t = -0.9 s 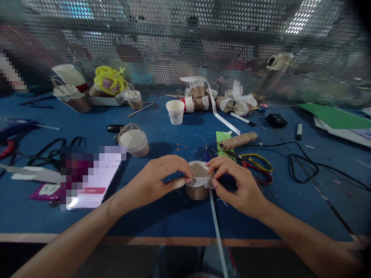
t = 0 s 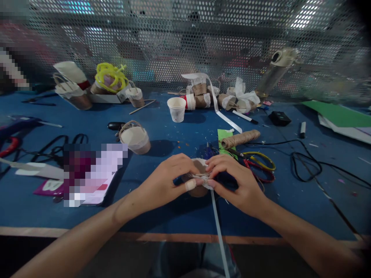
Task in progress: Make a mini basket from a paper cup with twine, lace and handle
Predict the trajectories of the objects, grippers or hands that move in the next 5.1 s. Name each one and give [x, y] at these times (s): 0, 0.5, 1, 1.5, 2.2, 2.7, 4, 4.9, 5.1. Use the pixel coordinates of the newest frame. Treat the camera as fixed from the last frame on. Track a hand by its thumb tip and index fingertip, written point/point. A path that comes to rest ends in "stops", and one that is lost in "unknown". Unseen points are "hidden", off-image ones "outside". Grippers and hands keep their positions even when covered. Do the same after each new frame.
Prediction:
left hand: [201, 184]/[200, 182] [196, 180]/[195, 179] [194, 180]/[200, 176] [192, 175]/[193, 175] [189, 173]/[200, 174] [187, 174]/[202, 171] [190, 175]/[200, 176] [190, 174]/[199, 170] [193, 174]/[199, 173]
right hand: [210, 180]/[213, 181] [213, 174]/[209, 175] [209, 177]/[210, 176] [213, 171]/[214, 173] [214, 175]/[219, 180] [217, 175]/[223, 175] [211, 174]/[217, 181] [208, 174]/[211, 177] [206, 175]/[207, 175]

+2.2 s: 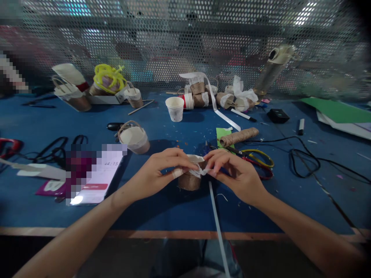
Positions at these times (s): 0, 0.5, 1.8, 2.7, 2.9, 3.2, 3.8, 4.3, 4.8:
twine-wrapped paper cup with white lace trim: [191, 173] [190, 174] [194, 171] [194, 171] [193, 172] [193, 172] [196, 166] [193, 170] [193, 172]
left hand: [187, 171]/[198, 172] [185, 172]/[200, 169] [188, 174]/[198, 174] [188, 172]/[197, 168] [191, 172]/[197, 171] [194, 173]/[199, 167] [185, 164]/[191, 160] [185, 167]/[191, 167] [186, 171]/[193, 170]
right hand: [212, 173]/[217, 177] [215, 172]/[220, 172] [209, 171]/[215, 178] [206, 172]/[209, 174] [204, 173]/[205, 172] [203, 175]/[202, 167] [206, 173]/[212, 173] [206, 177]/[211, 178] [205, 182]/[212, 180]

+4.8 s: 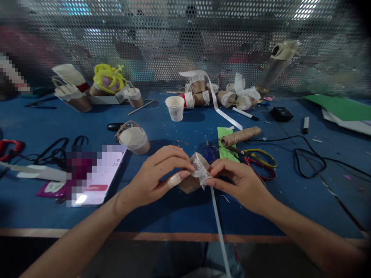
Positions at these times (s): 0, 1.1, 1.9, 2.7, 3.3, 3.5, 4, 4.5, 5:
left hand: [186, 173]/[194, 171] [188, 174]/[188, 178] [192, 179]/[195, 180] [188, 177]/[193, 173] [189, 183]/[199, 181] [191, 185]/[201, 183] [190, 182]/[200, 176] [193, 194]/[204, 181] [193, 188]/[200, 179]
right hand: [206, 183]/[213, 181] [216, 180]/[216, 182] [209, 176]/[209, 177] [212, 174]/[215, 167] [213, 183]/[216, 187] [212, 181]/[212, 187] [208, 184]/[207, 191] [203, 189]/[207, 178] [203, 186]/[207, 175]

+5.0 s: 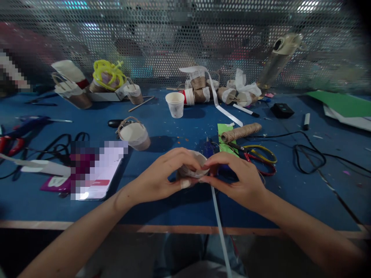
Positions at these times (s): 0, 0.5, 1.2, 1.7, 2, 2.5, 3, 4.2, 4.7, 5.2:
twine-wrapped paper cup with white lace trim: [191, 171] [192, 177] [198, 179] [197, 178] [196, 181] [201, 187] [203, 195] [198, 188] stops
left hand: [193, 183]/[199, 173] [191, 183]/[196, 173] [195, 179]/[196, 167] [192, 176]/[192, 175] [188, 176]/[189, 176] [188, 182]/[193, 179] [186, 183]/[190, 183] [179, 181]/[185, 179] stops
right hand: [203, 180]/[207, 169] [205, 182]/[206, 176] [203, 179]/[204, 177] [206, 177]/[202, 166] [209, 179]/[203, 169] [211, 172]/[210, 179] [214, 178]/[217, 184] [219, 168]/[216, 171] [219, 169]/[216, 170] [217, 171]/[214, 171]

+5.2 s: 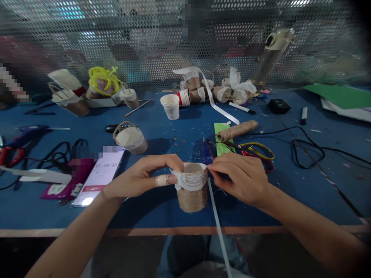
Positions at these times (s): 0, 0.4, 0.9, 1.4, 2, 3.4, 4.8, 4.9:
twine-wrapped paper cup with white lace trim: [192, 188] [192, 183] [193, 182] [194, 178] [200, 169] [193, 179] [207, 204] [207, 204]
left hand: [173, 181]/[180, 180] [175, 177]/[182, 176] [182, 178]/[186, 177] [183, 179]/[187, 179] [183, 198]/[194, 192] [190, 185]/[194, 183] [184, 185]/[187, 182] [185, 186]/[188, 183]
right hand: [212, 171]/[209, 171] [213, 169]/[209, 167] [208, 174]/[206, 171] [209, 172]/[205, 166] [216, 184]/[212, 184] [200, 185]/[203, 185] [226, 191]/[228, 191] [226, 191]/[227, 191]

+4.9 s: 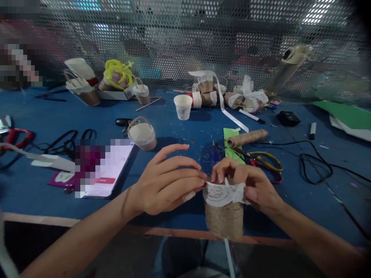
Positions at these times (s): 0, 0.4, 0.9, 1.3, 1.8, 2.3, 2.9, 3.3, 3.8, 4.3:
twine-wrapped paper cup with white lace trim: [224, 208] [223, 208] [223, 209] [209, 193] [205, 201] [217, 204] [214, 200] [212, 202] [209, 188] [207, 190]
left hand: [199, 188]/[203, 185] [196, 186]/[199, 184] [211, 204]/[214, 185] [205, 196]/[201, 190] [204, 199]/[201, 194] [194, 181]/[206, 177] [191, 173]/[201, 169] [200, 188]/[206, 179] [191, 175]/[197, 172] [193, 169]/[197, 171]
right hand: [247, 198]/[244, 198] [243, 195]/[240, 197] [248, 201]/[243, 199] [227, 180]/[219, 181] [226, 193]/[222, 190] [243, 188]/[235, 188] [239, 186]/[233, 187] [231, 189]/[229, 190] [225, 180]/[226, 180] [225, 182]/[224, 183]

